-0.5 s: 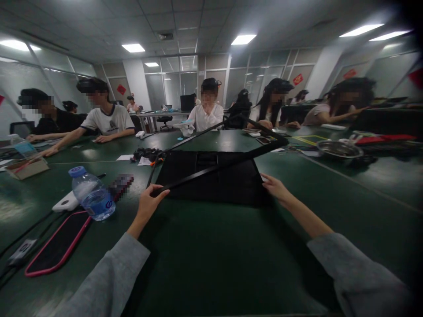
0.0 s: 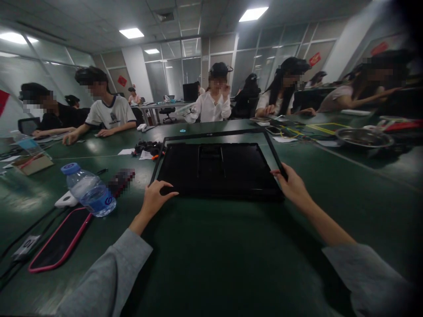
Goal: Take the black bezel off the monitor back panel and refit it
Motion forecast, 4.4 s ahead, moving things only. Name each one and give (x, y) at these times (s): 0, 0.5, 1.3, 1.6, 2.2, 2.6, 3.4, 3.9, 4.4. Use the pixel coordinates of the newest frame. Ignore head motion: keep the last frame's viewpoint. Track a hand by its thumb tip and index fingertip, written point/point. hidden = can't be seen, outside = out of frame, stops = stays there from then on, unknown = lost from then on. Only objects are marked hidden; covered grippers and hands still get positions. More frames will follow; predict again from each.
black monitor bezel frame: (217, 164) (215, 169) (216, 169) (216, 172) (215, 171) (217, 177) (291, 167) (298, 155) (309, 134)
black monitor back panel: (214, 170) (214, 170) (216, 170) (216, 172) (215, 171) (218, 177) (291, 168) (304, 167) (325, 167)
left hand: (176, 192)/(170, 187) (177, 193)/(174, 189) (161, 183)/(159, 181) (160, 187)/(159, 185) (163, 186)/(158, 183) (159, 183)/(153, 190) (154, 180)/(156, 184) (155, 180)/(156, 185) (155, 180)/(155, 180)
right hand: (275, 174)/(274, 165) (273, 179)/(273, 169) (273, 177)/(272, 169) (276, 178)/(275, 170) (274, 177)/(274, 171) (272, 176)/(270, 169) (335, 185)/(350, 177) unknown

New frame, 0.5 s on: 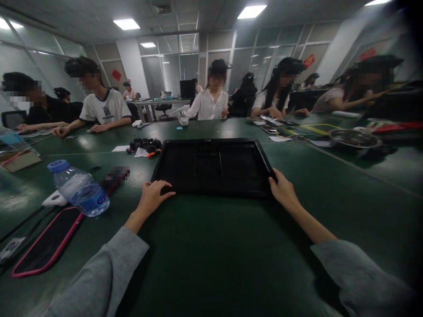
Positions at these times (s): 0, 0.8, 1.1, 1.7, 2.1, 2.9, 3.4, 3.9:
black monitor bezel frame: (213, 167) (213, 167) (213, 170) (212, 169) (215, 175) (287, 166) (294, 154) (307, 133)
black monitor back panel: (213, 168) (214, 168) (213, 171) (213, 169) (215, 175) (287, 166) (299, 166) (321, 166)
left hand: (173, 192)/(170, 187) (157, 181)/(155, 179) (156, 185)/(155, 183) (159, 184)/(154, 181) (155, 181)/(149, 189) (150, 178)/(151, 182) (151, 178)/(152, 183) (151, 178)/(151, 178)
right hand: (270, 177)/(269, 167) (269, 175)/(268, 167) (272, 176)/(271, 169) (270, 175)/(271, 169) (268, 175)/(267, 167) (329, 184)/(342, 176) unknown

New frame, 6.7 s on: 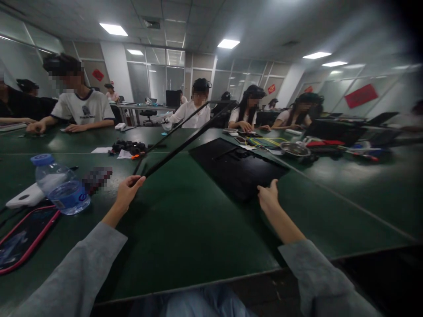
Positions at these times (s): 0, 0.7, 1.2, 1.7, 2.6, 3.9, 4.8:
black monitor bezel frame: (185, 137) (197, 162) (197, 168) (196, 168) (194, 176) (279, 167) (214, 153)
black monitor back panel: (238, 167) (195, 168) (195, 168) (196, 169) (194, 175) (279, 167) (275, 167)
left hand: (146, 176)/(143, 178) (157, 186)/(151, 183) (161, 193)/(159, 188) (147, 180)/(142, 174) (136, 179)/(131, 186) (130, 179)/(129, 178) (140, 173)/(128, 163)
right hand: (255, 180)/(272, 169) (247, 163)/(243, 161) (244, 175)/(243, 167) (240, 176)/(241, 169) (235, 176)/(235, 170) (296, 184)/(329, 186) (254, 165)/(270, 153)

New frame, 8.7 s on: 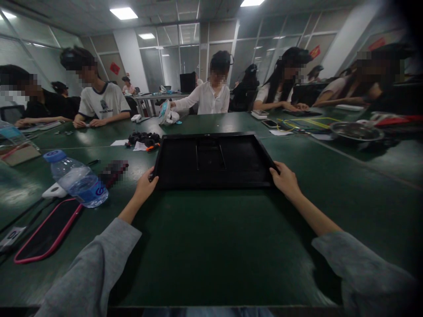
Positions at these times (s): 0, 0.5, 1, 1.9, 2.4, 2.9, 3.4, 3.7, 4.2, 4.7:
left hand: (157, 177)/(156, 167) (157, 174)/(153, 171) (167, 167)/(164, 158) (157, 169)/(154, 165) (153, 166)/(148, 161) (175, 175)/(176, 164) (190, 173)/(188, 159) (192, 178)/(190, 166) (181, 170)/(182, 164) (157, 168)/(156, 165)
right hand: (271, 169)/(271, 163) (269, 169)/(268, 162) (258, 163)/(263, 149) (262, 164)/(267, 155) (268, 164)/(273, 152) (246, 169)/(247, 159) (227, 168)/(231, 150) (221, 175)/(221, 164) (233, 168)/(230, 160) (267, 168)/(266, 158)

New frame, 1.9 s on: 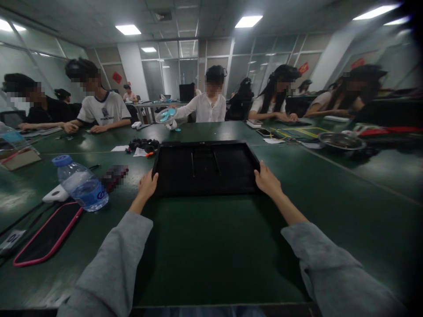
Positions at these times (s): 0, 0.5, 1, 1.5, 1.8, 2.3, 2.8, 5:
black monitor bezel frame: (206, 168) (208, 167) (207, 167) (208, 168) (208, 168) (209, 167) (207, 168) (303, 136)
black monitor back panel: (206, 168) (208, 167) (207, 167) (208, 168) (208, 168) (209, 167) (207, 168) (327, 167)
left hand: (157, 171)/(154, 168) (153, 169)/(148, 164) (174, 178)/(175, 167) (188, 175)/(186, 162) (190, 180)/(189, 169) (180, 173)/(181, 167) (156, 171)/(155, 168) (152, 169)/(154, 170)
right hand: (256, 168)/(261, 159) (261, 168)/(266, 156) (241, 172)/(242, 163) (223, 171)/(227, 154) (218, 178)/(218, 167) (229, 171)/(226, 163) (261, 171)/(260, 162) (313, 165)/(343, 149)

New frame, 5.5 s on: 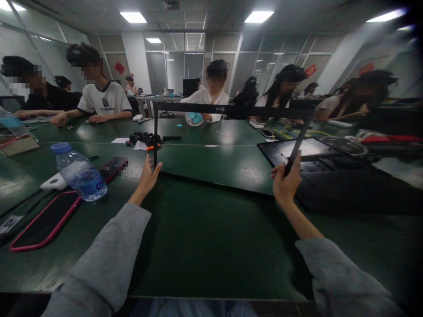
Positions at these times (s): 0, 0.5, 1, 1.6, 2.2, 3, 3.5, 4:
black monitor bezel frame: (225, 147) (207, 168) (206, 174) (217, 146) (209, 172) (209, 162) (205, 125) (210, 111)
black monitor back panel: (327, 172) (327, 172) (327, 172) (327, 172) (327, 172) (336, 175) (325, 175) (236, 163)
left hand: (160, 164)/(151, 155) (152, 170)/(153, 171) (153, 173)/(153, 171) (155, 163)/(152, 159) (158, 173)/(157, 171) (175, 181)/(169, 179) (167, 170)/(163, 169) (163, 166)/(159, 166)
right hand: (282, 164)/(297, 152) (254, 175)/(254, 166) (256, 179)/(256, 175) (269, 167)/(271, 162) (261, 177)/(259, 175) (364, 200)/outside (326, 200)/(376, 199) (256, 185)/(267, 167)

